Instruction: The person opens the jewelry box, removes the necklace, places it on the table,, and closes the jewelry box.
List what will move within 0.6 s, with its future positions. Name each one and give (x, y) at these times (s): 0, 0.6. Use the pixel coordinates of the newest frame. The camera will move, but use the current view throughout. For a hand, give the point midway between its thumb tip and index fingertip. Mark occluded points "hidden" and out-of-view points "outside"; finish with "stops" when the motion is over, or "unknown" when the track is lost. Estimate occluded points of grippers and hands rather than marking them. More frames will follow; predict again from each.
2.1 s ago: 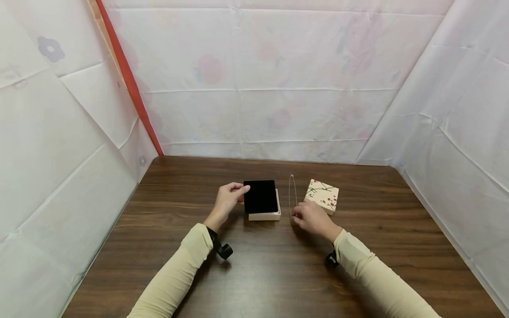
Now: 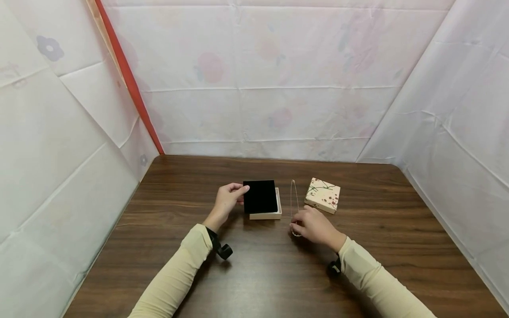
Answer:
right hand: (285, 227) (282, 212)

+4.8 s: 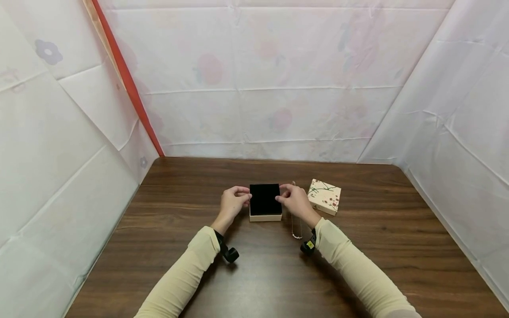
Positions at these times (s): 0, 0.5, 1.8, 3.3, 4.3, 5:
left hand: (244, 194) (244, 195) (247, 200) (251, 205) stops
right hand: (270, 193) (270, 194) (266, 200) (261, 207) (263, 209) (266, 210)

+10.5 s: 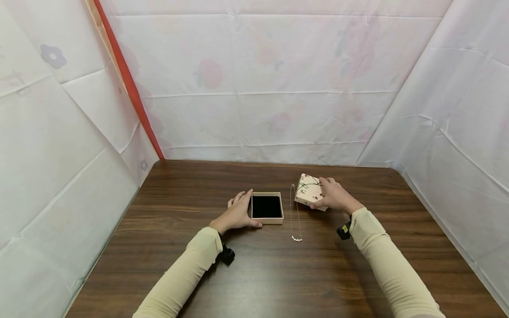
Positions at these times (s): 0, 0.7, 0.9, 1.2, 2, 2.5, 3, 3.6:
cream floral box lid: (311, 191) (300, 188) (298, 189) (294, 189) (282, 195) (273, 199) (268, 202) (267, 204)
right hand: (310, 191) (298, 189) (296, 189) (291, 190) (278, 196) (269, 200) (264, 203) (263, 204)

